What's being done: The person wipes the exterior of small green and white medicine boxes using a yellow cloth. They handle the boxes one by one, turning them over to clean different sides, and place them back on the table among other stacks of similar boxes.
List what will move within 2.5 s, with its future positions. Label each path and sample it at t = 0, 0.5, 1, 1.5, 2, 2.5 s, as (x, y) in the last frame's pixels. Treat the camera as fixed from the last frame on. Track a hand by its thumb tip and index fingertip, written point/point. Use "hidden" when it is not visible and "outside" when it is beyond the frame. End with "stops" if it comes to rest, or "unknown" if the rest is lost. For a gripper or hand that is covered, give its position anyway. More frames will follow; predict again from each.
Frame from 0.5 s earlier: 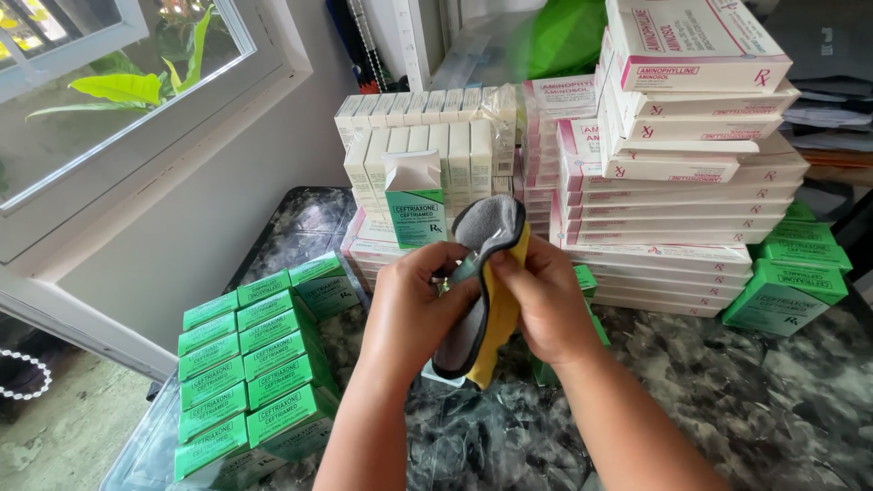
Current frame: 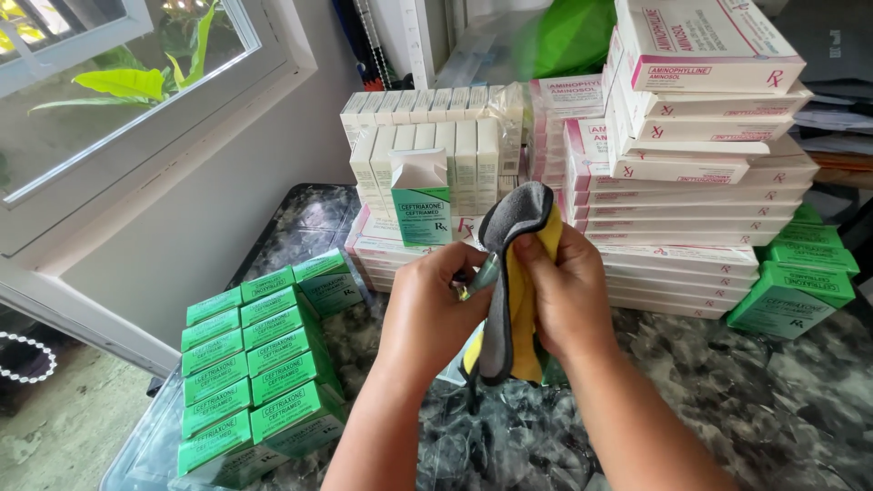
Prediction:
yellow and grey cloth: (513, 284) (504, 290) (467, 288) (478, 308) (476, 316) (496, 297)
small clear glass ampoule: (482, 277) (485, 257) (443, 227) (456, 233) (461, 232) (480, 237)
left hand: (492, 290)/(482, 260) (501, 264)/(500, 258) (446, 241)/(452, 246) (459, 250)/(475, 238) (454, 249)/(481, 224) (480, 260)/(489, 224)
right hand: (523, 239)/(516, 237) (512, 247)/(499, 247) (469, 292)/(461, 254) (480, 285)/(481, 269) (479, 299)/(474, 278) (498, 263)/(502, 255)

